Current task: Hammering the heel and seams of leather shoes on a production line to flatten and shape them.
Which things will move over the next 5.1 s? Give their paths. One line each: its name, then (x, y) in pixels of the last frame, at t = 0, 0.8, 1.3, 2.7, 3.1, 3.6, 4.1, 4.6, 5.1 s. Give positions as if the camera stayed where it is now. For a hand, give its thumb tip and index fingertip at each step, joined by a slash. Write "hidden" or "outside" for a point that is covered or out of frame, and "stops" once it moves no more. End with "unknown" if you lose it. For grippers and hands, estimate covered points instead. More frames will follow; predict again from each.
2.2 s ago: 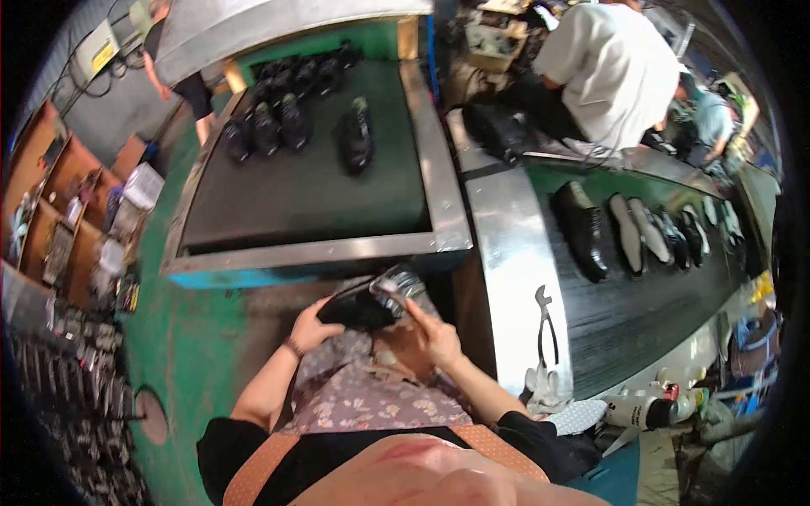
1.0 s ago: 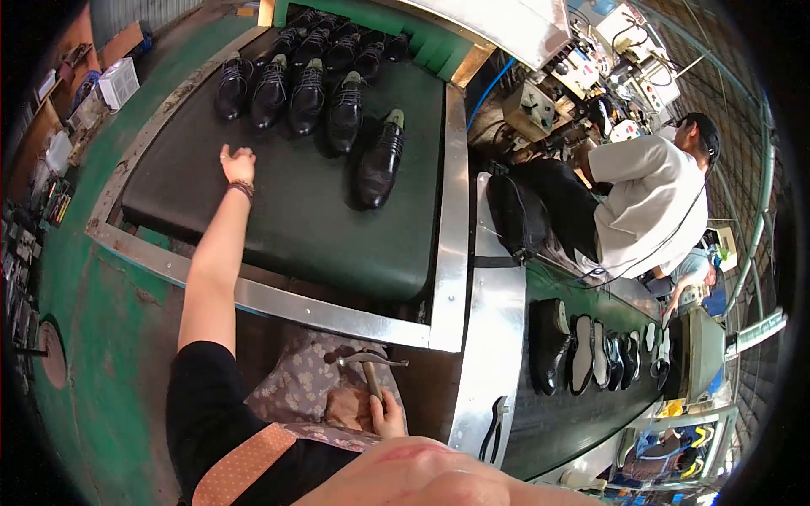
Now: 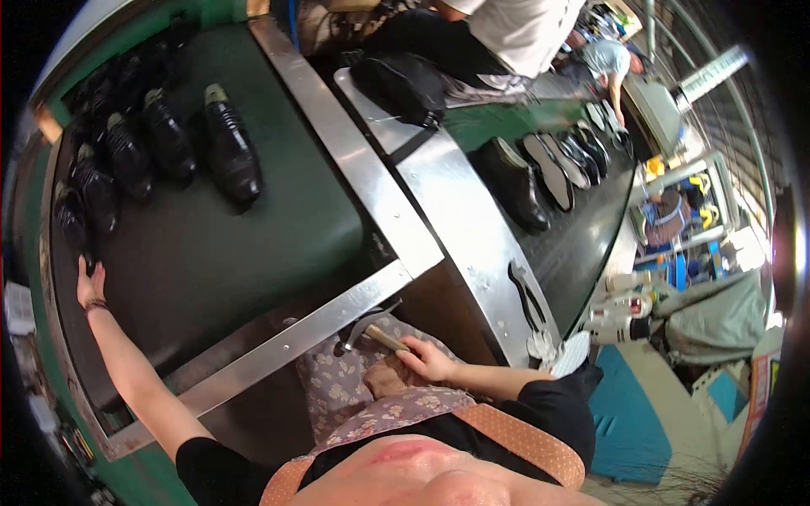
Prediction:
metal hammer with wooden handle: (371, 329) (362, 331) (360, 318) (414, 336) (402, 359) (406, 359) (384, 398) (416, 346) (409, 322)
black leather lace-up shoe: (72, 223) (80, 240) (80, 240) hidden hidden hidden hidden hidden hidden
black leather lace-up shoe: (232, 147) (211, 144) (262, 258) (367, 348) stops
left hand: (81, 257)/(87, 262) (225, 186)/(220, 153) (256, 316)/(274, 291) (370, 387)/(334, 364) (369, 397)/(332, 359) (370, 396)/(327, 355) (372, 406)/(334, 359) (367, 404)/(329, 358) (387, 375)/(345, 366)
right hand: (400, 353)/(398, 348) (391, 355)/(385, 345) (391, 343)/(386, 333) (450, 365)/(436, 353) (440, 373)/(425, 364) (435, 384)/(422, 373) (431, 396)/(408, 395) (440, 376)/(429, 363) (441, 350)/(430, 329)

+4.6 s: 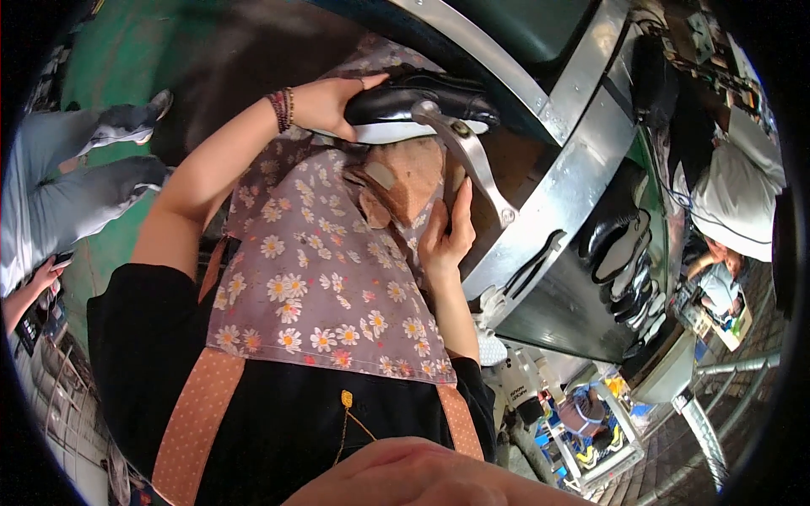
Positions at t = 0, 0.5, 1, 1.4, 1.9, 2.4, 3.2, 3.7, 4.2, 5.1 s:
metal hammer with wooden handle: (463, 152) (481, 136) (453, 137) (508, 133) (440, 83) (400, 80) (488, 134) (474, 152) (403, 124) (429, 145)
black leather lace-up shoe: (418, 106) (430, 99) (415, 99) (391, 119) (419, 94) (400, 100) (407, 134) (409, 136) (422, 137) (414, 133)
left hand: (353, 140)/(388, 74) (403, 142)/(384, 97) (378, 128)/(362, 83) (374, 84)/(366, 90) (365, 106)/(392, 58) (390, 70)/(400, 48) (367, 145)/(383, 95) (368, 147)/(384, 98) (367, 156)/(355, 112) (364, 142)/(365, 91)
right hand: (434, 200)/(452, 174) (463, 188)/(482, 164) (452, 185)/(462, 163) (467, 181)/(498, 157) (410, 131)/(438, 104) (391, 123)/(404, 95) (453, 183)/(489, 155) (445, 198)/(467, 171) (406, 205)/(420, 140) (438, 197)/(446, 154)

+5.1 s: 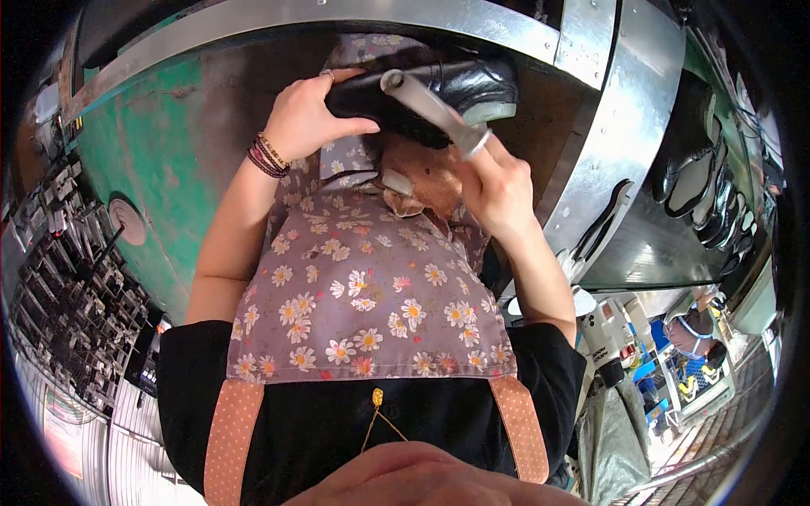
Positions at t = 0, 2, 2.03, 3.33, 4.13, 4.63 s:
metal hammer with wooden handle: (433, 111) (417, 128) (423, 135) (481, 129) (474, 103) (406, 135)
black leather lace-up shoe: (424, 96) (429, 111) (429, 110) (430, 106) (411, 102) (420, 94)
left hand: (371, 125)/(355, 71) (377, 143)/(361, 95) (375, 144)/(360, 97) (376, 133)/(361, 80) (364, 129)/(349, 78) (362, 127)/(339, 86)
right hand: (465, 164)/(451, 119) (441, 188)/(428, 131) (438, 191)/(425, 133) (482, 175)/(476, 142) (480, 159)/(474, 122) (422, 178)/(408, 142)

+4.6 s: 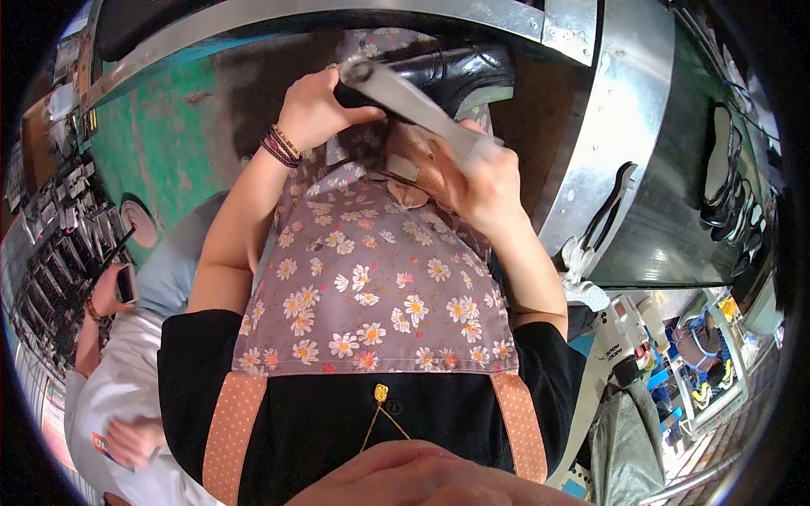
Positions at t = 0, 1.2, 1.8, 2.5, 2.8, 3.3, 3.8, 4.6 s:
metal hammer with wooden handle: (415, 109) (473, 81) (496, 70) (442, 79) (444, 74) (447, 79) (440, 76) (446, 57)
black leather lace-up shoe: (428, 81) (420, 80) (407, 70) hidden hidden hidden hidden hidden
left hand: (372, 116)/(350, 78) (381, 102)/(365, 59) (369, 97)/(362, 71) unknown
right hand: (431, 155)/(417, 110) (468, 128)/(472, 97) (489, 120)/(507, 89) (431, 124)/(460, 90) (427, 120)/(451, 91) (438, 121)/(455, 101) (423, 118)/(443, 95) (430, 101)/(448, 82)

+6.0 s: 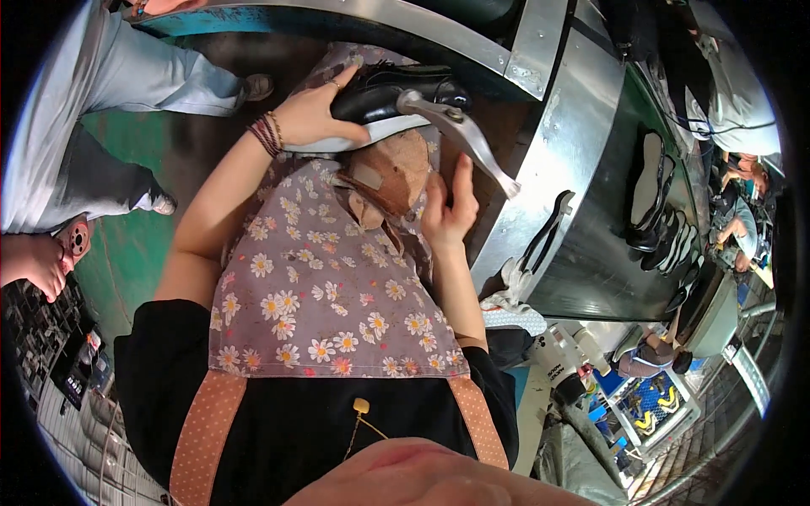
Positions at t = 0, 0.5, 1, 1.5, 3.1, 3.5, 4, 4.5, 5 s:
metal hammer with wooden handle: (456, 130) (435, 137) (396, 113) (425, 137) (371, 158) (372, 127) (400, 151) (439, 149) (495, 130)
black leather lace-up shoe: (390, 101) (398, 102) (406, 106) (399, 104) (396, 110) (402, 109) (397, 112) stops
left hand: (360, 138)/(349, 64) (350, 149)/(350, 81) (349, 151)/(352, 86) (349, 149)/(349, 83) (338, 161)/(350, 92) (342, 160)/(355, 94) (342, 157)/(353, 91) (332, 157)/(350, 98) (338, 129)/(353, 84)
right hand: (438, 178)/(467, 152) (423, 185)/(424, 157) (422, 173)/(414, 138) (423, 181)/(421, 152) (411, 199)/(403, 172) (400, 180)/(387, 140) (416, 195)/(415, 166) (423, 194)/(434, 170) (463, 183)/(498, 156)

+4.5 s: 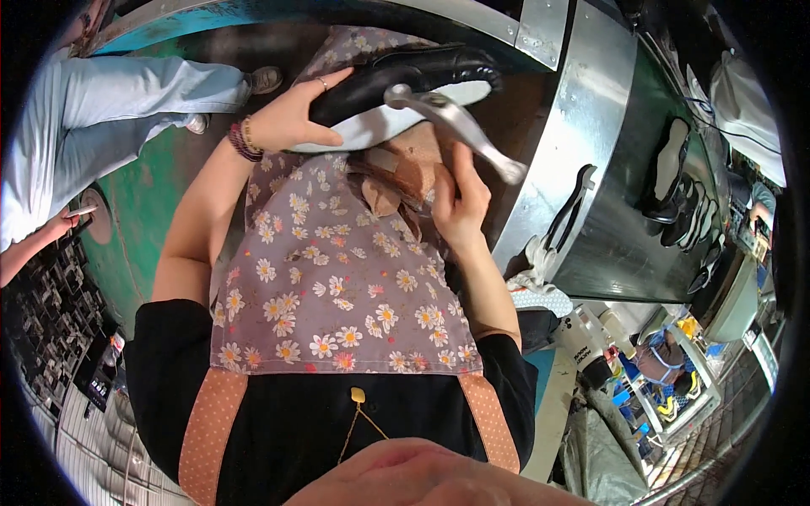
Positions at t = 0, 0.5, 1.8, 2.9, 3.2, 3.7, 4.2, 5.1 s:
metal hammer with wooden handle: (451, 123) (508, 100) (381, 84) (478, 77) (501, 77) (518, 88) (410, 72) (419, 87)
black leather lace-up shoe: (399, 91) (400, 87) (422, 101) (396, 86) (403, 85) (408, 88) (405, 97) (400, 78)
left hand: (338, 139)/(353, 77) (344, 110)/(356, 63) (347, 123)/(358, 80) (344, 99)/(349, 55) (345, 101)/(349, 57) (349, 101)/(356, 57) (350, 111)/(357, 68) (341, 106)/(347, 64)
right hand: (437, 172)/(446, 145) (478, 157)/(513, 127) (424, 147)/(405, 103) (462, 128)/(470, 100) (485, 129)/(496, 99) (508, 132)/(525, 102) (430, 132)/(425, 96) (431, 135)/(437, 106)

